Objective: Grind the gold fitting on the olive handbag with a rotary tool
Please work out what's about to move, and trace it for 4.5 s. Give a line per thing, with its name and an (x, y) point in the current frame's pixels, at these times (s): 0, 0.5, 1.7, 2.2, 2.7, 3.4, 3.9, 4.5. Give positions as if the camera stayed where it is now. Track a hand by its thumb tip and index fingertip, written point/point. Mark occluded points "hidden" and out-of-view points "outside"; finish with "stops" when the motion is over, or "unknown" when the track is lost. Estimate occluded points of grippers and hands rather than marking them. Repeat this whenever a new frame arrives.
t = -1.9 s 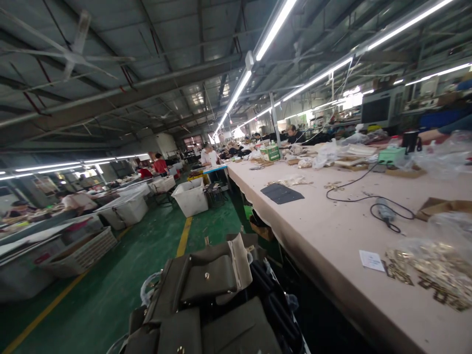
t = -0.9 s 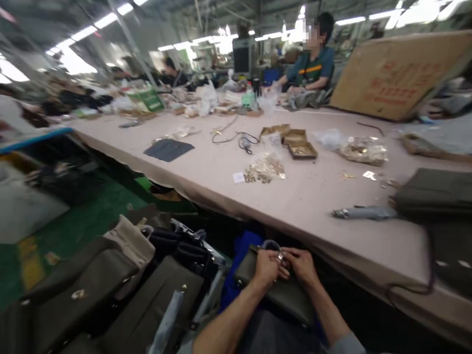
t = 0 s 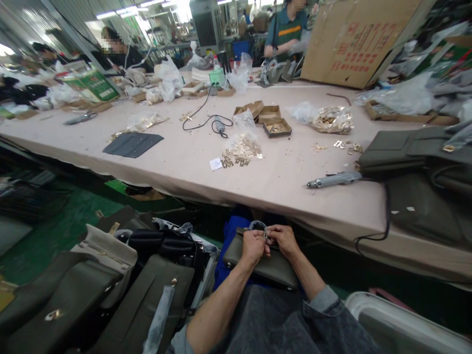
olive handbag: (265, 264) (267, 262) (267, 264) (258, 268) (252, 262) (244, 261) (247, 255) (250, 248)
left hand: (271, 236)/(271, 238) (270, 240)/(272, 236) (274, 234)/(271, 237) (262, 235)/(259, 239) (258, 238)/(255, 237) (253, 236)/(259, 238) unknown
right hand: (267, 232)/(266, 231) (268, 231)/(267, 231) (269, 229)/(269, 233) (256, 230)/(259, 235) (255, 238)/(255, 238) (254, 232)/(254, 235) (245, 168)/(247, 168) (247, 158)/(248, 159)

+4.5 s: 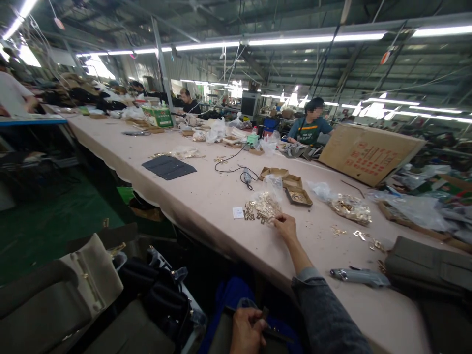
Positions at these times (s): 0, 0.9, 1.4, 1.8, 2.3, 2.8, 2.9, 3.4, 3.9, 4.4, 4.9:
olive handbag: (262, 339) outside outside outside outside outside outside (272, 353) outside outside outside
grey corded rotary tool: (360, 277) (360, 277) (360, 277) (360, 277) (360, 277) (360, 277) (360, 277) (359, 272) (362, 276) (354, 267) (354, 266)
small gold fitting: (272, 219) (269, 310) stops
left hand: (270, 319)/(266, 326) (267, 317)/(273, 315) (269, 320)/(274, 318) (271, 322)/(274, 319) (273, 322)/(272, 320) (274, 315)/(269, 318) stops
right hand: (275, 220)/(274, 220) (273, 306)/(271, 305) (271, 307)/(269, 306) (273, 311)/(268, 306) (276, 318)/(269, 313) (274, 318)/(268, 315) (287, 307)/(283, 298) (359, 262)/(387, 278) (366, 260)/(369, 264) (359, 255)/(364, 265) (358, 253)/(364, 265)

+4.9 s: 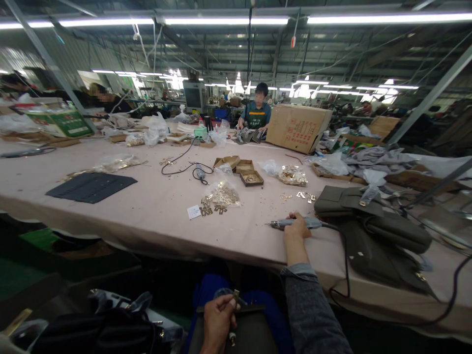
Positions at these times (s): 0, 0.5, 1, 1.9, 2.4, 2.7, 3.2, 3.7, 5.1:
olive handbag: (240, 332) (240, 333) (239, 335) (240, 347) (238, 348) (238, 350) (234, 350) (240, 337) (240, 337)
grey corded rotary tool: (296, 223) (296, 224) (297, 223) (269, 269) (263, 269) (257, 269) (248, 280) (291, 240) (296, 224)
left hand: (236, 297)/(237, 299) (237, 296)/(238, 302) (237, 297)/(237, 299) (238, 298)/(239, 302) (239, 298)/(239, 302) (238, 302)/(239, 304) (239, 302)/(240, 309) (237, 298)/(238, 301) (238, 295)/(238, 298)
right hand: (297, 212)/(302, 220) (297, 213)/(303, 220) (297, 212)/(301, 220) (256, 255)/(263, 256) (249, 258)/(254, 259) (239, 263)/(244, 265) (230, 275)/(236, 277) (280, 228)/(288, 232) (293, 213)/(299, 221)

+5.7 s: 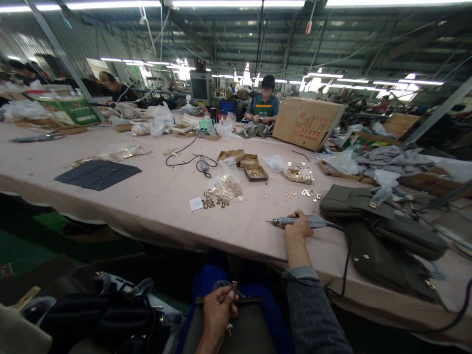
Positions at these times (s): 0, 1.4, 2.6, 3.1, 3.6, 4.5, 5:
olive handbag: (237, 329) (234, 337) (234, 339) (233, 340) stops
grey corded rotary tool: (299, 221) (269, 272) (266, 272) (266, 272) (263, 272) (246, 274) (254, 272)
left hand: (236, 288)/(236, 290) (236, 293)/(237, 287) (235, 294)/(237, 289) (235, 291)/(236, 288) (235, 292)/(236, 291) (232, 298)/(236, 291) (231, 296)/(235, 289)
right hand: (298, 211)/(304, 218) (260, 257)/(267, 261) (258, 257)/(264, 260) (257, 257)/(263, 261) (252, 258)/(256, 262) (229, 268)/(234, 270) (240, 261)/(245, 264)

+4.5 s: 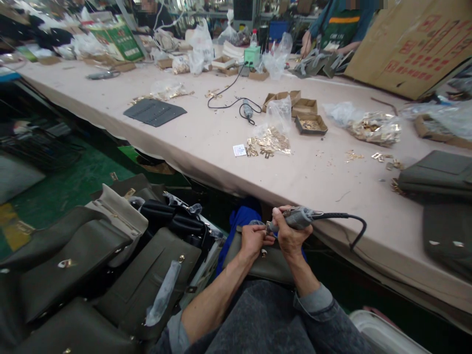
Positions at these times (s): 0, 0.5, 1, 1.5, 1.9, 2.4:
grey corded rotary tool: (294, 218) (302, 218) (303, 218) (313, 218) (317, 220) (333, 225)
right hand: (276, 210)/(279, 212) (289, 206)/(292, 210) (291, 206)/(294, 211) (300, 205)/(307, 210) (305, 207)/(314, 212) (322, 210)/(327, 215)

